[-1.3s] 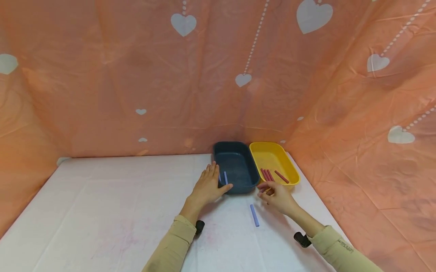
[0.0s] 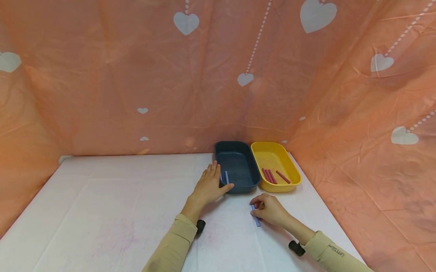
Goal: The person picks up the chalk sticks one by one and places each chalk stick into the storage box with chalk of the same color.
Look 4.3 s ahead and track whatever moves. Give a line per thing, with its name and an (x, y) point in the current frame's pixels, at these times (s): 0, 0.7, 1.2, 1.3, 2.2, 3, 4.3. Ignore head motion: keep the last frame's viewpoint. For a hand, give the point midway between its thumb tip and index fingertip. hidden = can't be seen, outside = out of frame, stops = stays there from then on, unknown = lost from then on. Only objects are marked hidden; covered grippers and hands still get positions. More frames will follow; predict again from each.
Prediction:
blue chalk stick: (255, 215) (256, 215) (253, 209) (252, 207) (245, 185) (235, 174) (233, 179)
right hand: (248, 210) (248, 209) (246, 202) (245, 200) (240, 178) (231, 168) (228, 174)

